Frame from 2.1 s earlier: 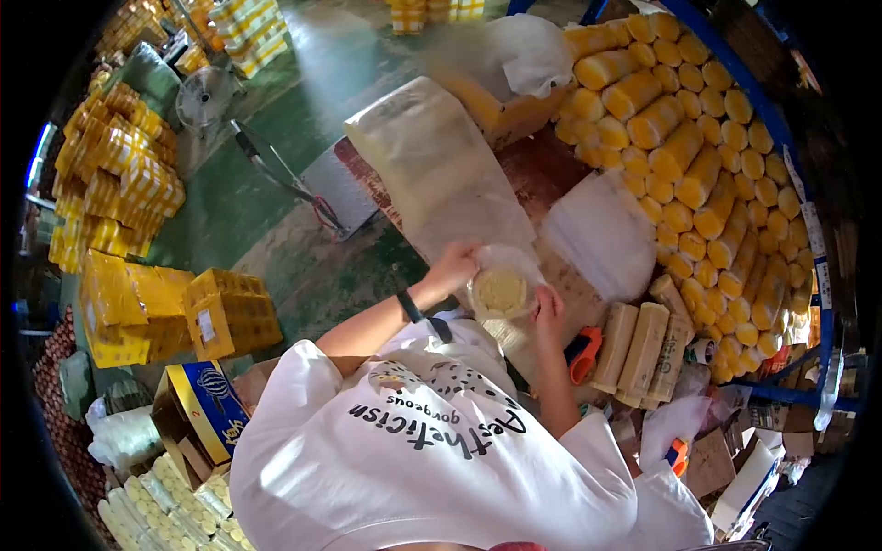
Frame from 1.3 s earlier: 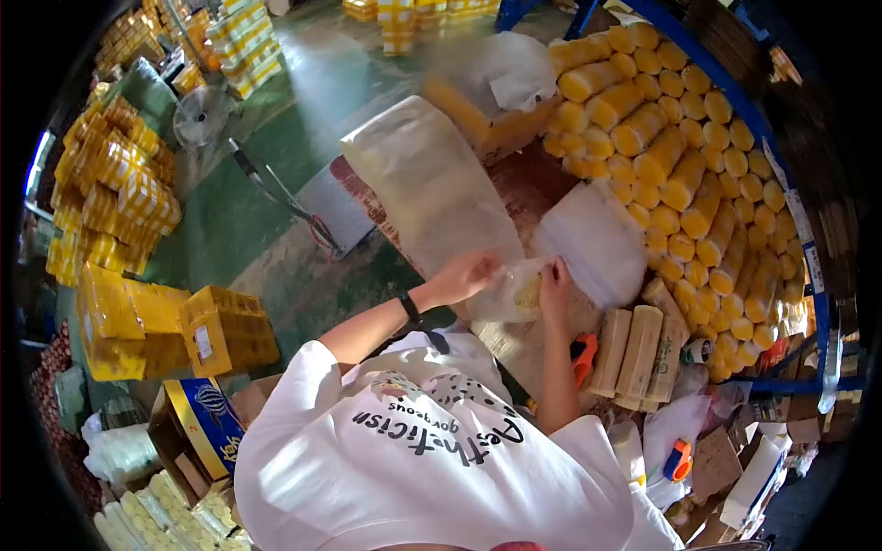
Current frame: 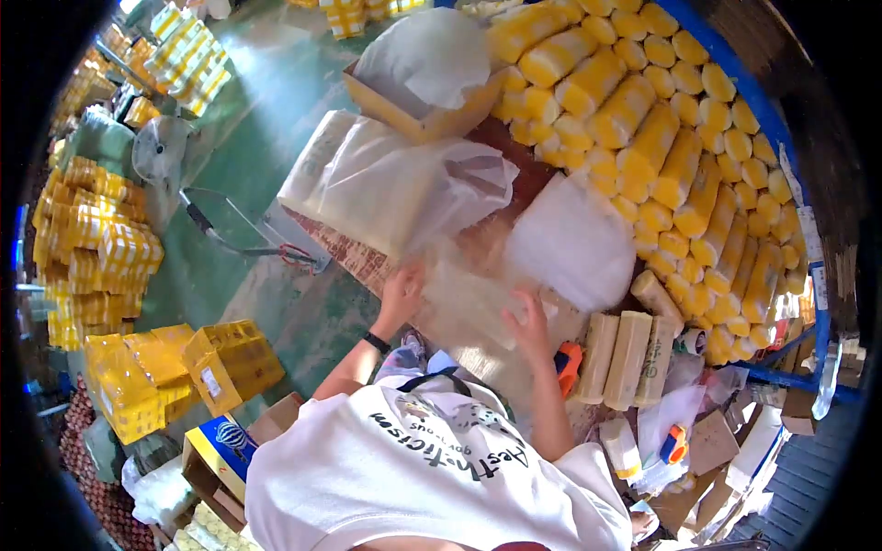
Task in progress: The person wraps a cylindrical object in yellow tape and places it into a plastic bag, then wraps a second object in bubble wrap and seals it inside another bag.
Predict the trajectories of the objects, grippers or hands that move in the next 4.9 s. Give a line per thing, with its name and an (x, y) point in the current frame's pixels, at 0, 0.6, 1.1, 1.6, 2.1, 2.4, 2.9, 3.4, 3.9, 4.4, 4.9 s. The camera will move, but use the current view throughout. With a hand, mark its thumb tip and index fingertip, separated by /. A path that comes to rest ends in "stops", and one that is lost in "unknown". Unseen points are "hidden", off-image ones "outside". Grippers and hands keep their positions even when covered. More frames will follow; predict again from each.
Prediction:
cylindrical noodle bundle in clear plastic bag: (469, 299) (475, 309) (474, 309) (469, 303) (457, 325) (460, 318) (469, 313) (469, 317) (476, 315) (480, 317) (467, 313)
left hand: (422, 286)/(420, 268) (457, 272)/(441, 253) (378, 275)/(367, 268) (420, 269)/(429, 261) (423, 327)/(435, 313) (426, 313)/(434, 308) (428, 312)/(442, 303) (430, 306)/(428, 300) (471, 320)/(470, 305) (456, 305)/(463, 297) (481, 352)/(496, 320)
right hand: (504, 315)/(515, 292) (523, 299)/(519, 294) (534, 308)/(541, 295) (511, 310)/(516, 302) (499, 345)/(499, 337) (503, 343)/(501, 331) (509, 341)/(504, 334) (509, 323)/(509, 315) (507, 305)/(511, 299) (519, 299)/(520, 301) (510, 300)/(514, 293)

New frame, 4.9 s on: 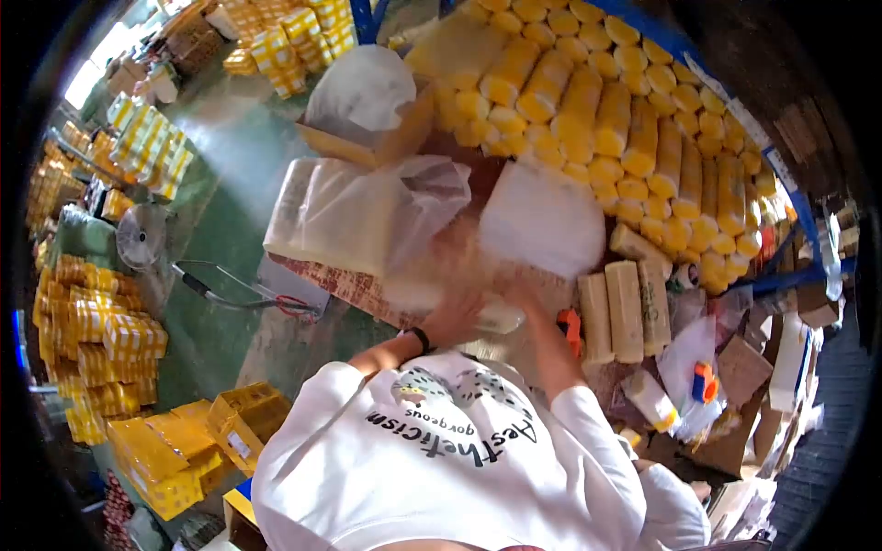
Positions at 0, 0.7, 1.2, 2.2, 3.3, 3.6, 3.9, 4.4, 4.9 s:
cylindrical noodle bundle in clear plastic bag: (458, 307) (464, 305) (445, 302) (445, 302) (468, 315) (475, 313) (475, 310) (474, 314) (462, 300)
orange and blue tape dispenser with yellow tape: (569, 329) (562, 326) (508, 343) (505, 291) (555, 340) (556, 331) (560, 318) (544, 330) (544, 330)
left hand: (478, 335)/(483, 301) (474, 331)/(485, 297) (485, 327)/(493, 314) (477, 330)/(479, 332) (475, 317)/(484, 312) (476, 306)/(484, 293) (475, 298)/(483, 285) (478, 304)/(479, 293) (424, 274)/(420, 270)
right hand: (497, 288)/(499, 281) (549, 341)/(560, 343) (520, 358)/(528, 348) (523, 282)/(512, 270) (585, 352)/(575, 343) (578, 338)/(568, 325) (562, 341)/(570, 326) (491, 310)/(498, 299) (501, 289)/(500, 286)

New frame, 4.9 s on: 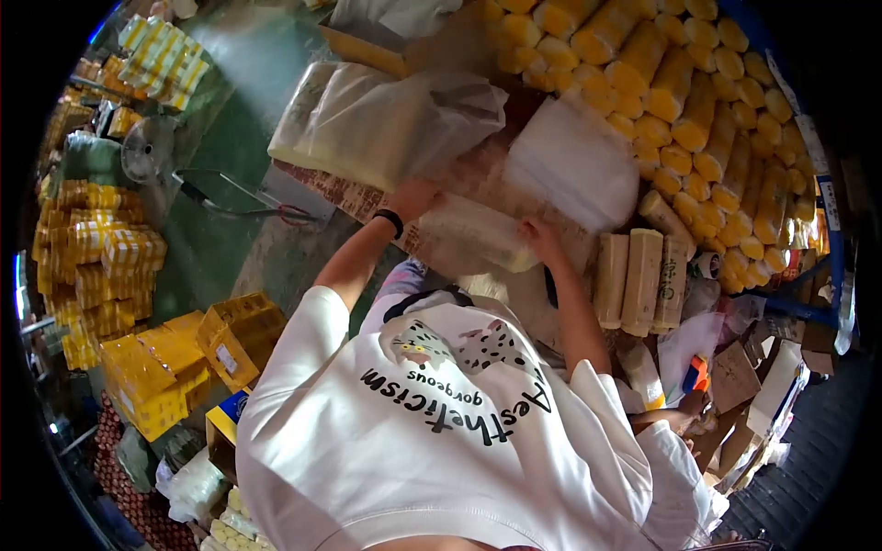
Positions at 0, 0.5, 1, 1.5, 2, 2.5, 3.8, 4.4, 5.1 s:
cylindrical noodle bundle in clear plastic bag: (477, 231) (468, 224) (471, 219) (473, 220) (461, 218) (461, 218) (467, 216) (471, 211) (469, 207)
orange and blue tape dispenser with yellow tape: (551, 287) (551, 287) (551, 287) (559, 273) (437, 251) (430, 270) (437, 258) (434, 243) (450, 258)
left hand: (441, 197)/(437, 191) (476, 257)/(500, 239) (460, 240)/(479, 219) (427, 253)/(442, 233) (407, 259)/(419, 238) (421, 230)/(424, 227) (423, 213)/(418, 204) (418, 243)/(436, 194) (426, 228)/(434, 190)
right hand: (521, 227)/(520, 224) (514, 262)/(516, 260) (432, 256)/(435, 252) (548, 292)/(560, 291) (445, 276)/(449, 250) (457, 290)/(448, 269) (437, 278)/(444, 282) (434, 261)/(442, 268) (451, 265)/(464, 280)

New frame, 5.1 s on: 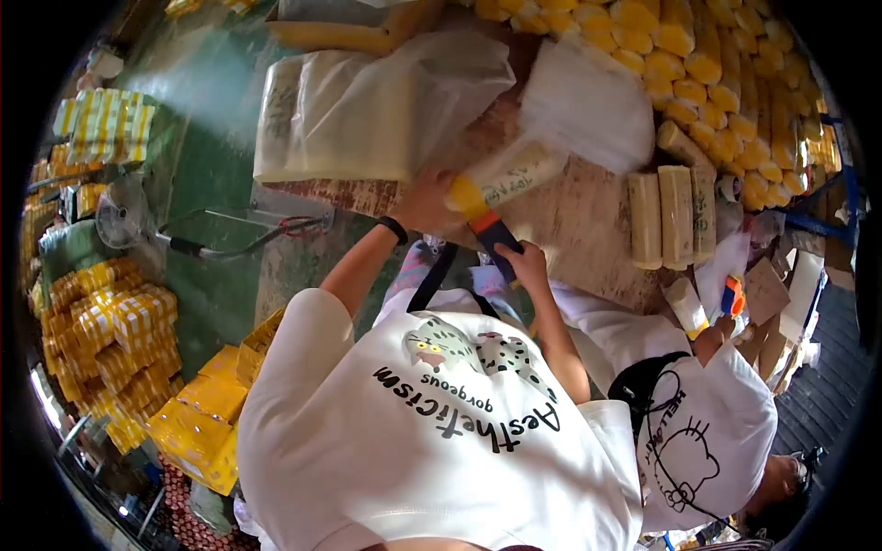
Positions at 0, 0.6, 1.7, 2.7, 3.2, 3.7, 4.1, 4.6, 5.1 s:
cylindrical noodle bundle in clear plastic bag: (502, 180) (504, 169) (493, 167) (495, 172) (499, 167) (482, 154) stops
orange and blue tape dispenser with yellow tape: (495, 240) (508, 231) (500, 232) (504, 235) (552, 240) (586, 245) (563, 242) (552, 246) (544, 223)
left hand: (463, 215)/(458, 171) (465, 221)/(457, 172) (471, 230)/(451, 190) (474, 234)/(451, 183) (478, 223)/(449, 172) (470, 187)/(473, 144) (526, 196)/(530, 177) (511, 172)/(521, 166) (516, 193)/(521, 194)
right hand: (497, 246)/(511, 256) (510, 238)/(524, 245) (504, 238)/(524, 244) (508, 239)/(527, 241) (556, 251)/(567, 245) (593, 255)/(587, 258) (568, 264)/(580, 254) (555, 270)/(572, 247) (555, 249)/(568, 219)

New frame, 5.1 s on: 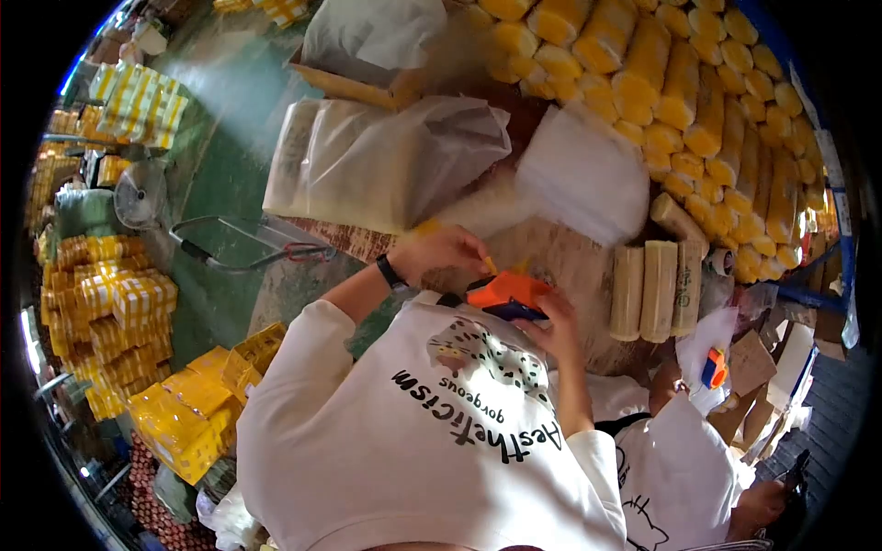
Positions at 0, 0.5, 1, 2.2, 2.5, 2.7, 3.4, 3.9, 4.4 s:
cylindrical noodle bundle in clear plastic bag: (471, 218) (471, 218) (465, 217) (472, 260) (459, 243) (463, 240) (455, 222) (475, 262) (462, 251)
orange and blue tape dispenser with yellow tape: (509, 296) (507, 264) (499, 260) (508, 294) (490, 252) (500, 282) (493, 254) (517, 308) (507, 293)
left hand: (482, 268)/(488, 269) (465, 180)/(459, 183) (454, 233)/(458, 200) (452, 285)/(452, 245) (451, 267)/(450, 232) (451, 269)/(450, 222) (450, 261)/(448, 209) (457, 283)/(479, 242) (452, 270)/(466, 230)
right hand: (515, 321)/(531, 295) (516, 276)/(524, 280) (506, 269)/(514, 276) (512, 296)/(524, 302) (494, 255)/(507, 269) (501, 288)/(510, 295) (495, 256)/(508, 268) (520, 305)/(532, 321) (503, 295)/(520, 295)

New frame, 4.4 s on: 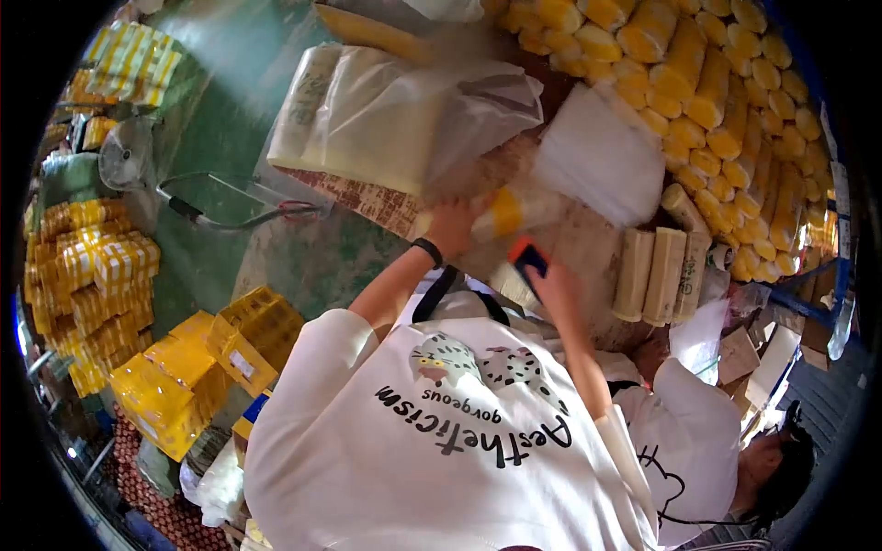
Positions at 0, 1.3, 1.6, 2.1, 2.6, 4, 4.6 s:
cylindrical noodle bundle in clear plastic bag: (489, 216) (511, 252) (511, 259) (575, 300) (546, 271) (553, 262) (551, 266)
orange and blue tape dispenser with yellow tape: (529, 263) (599, 277) stops
left hand: (473, 235)/(493, 195) (526, 219)/(536, 205) (527, 221)/(533, 211) (538, 275)/(537, 277) (516, 255)/(514, 255) (550, 289)/(564, 279) (538, 285)/(538, 274)
right hand: (528, 265)/(543, 266) (516, 295)/(546, 282) (529, 262)/(538, 261) (655, 282)/(651, 279) (592, 282)/(595, 247) (564, 263)/(571, 253) (587, 271)/(591, 261)

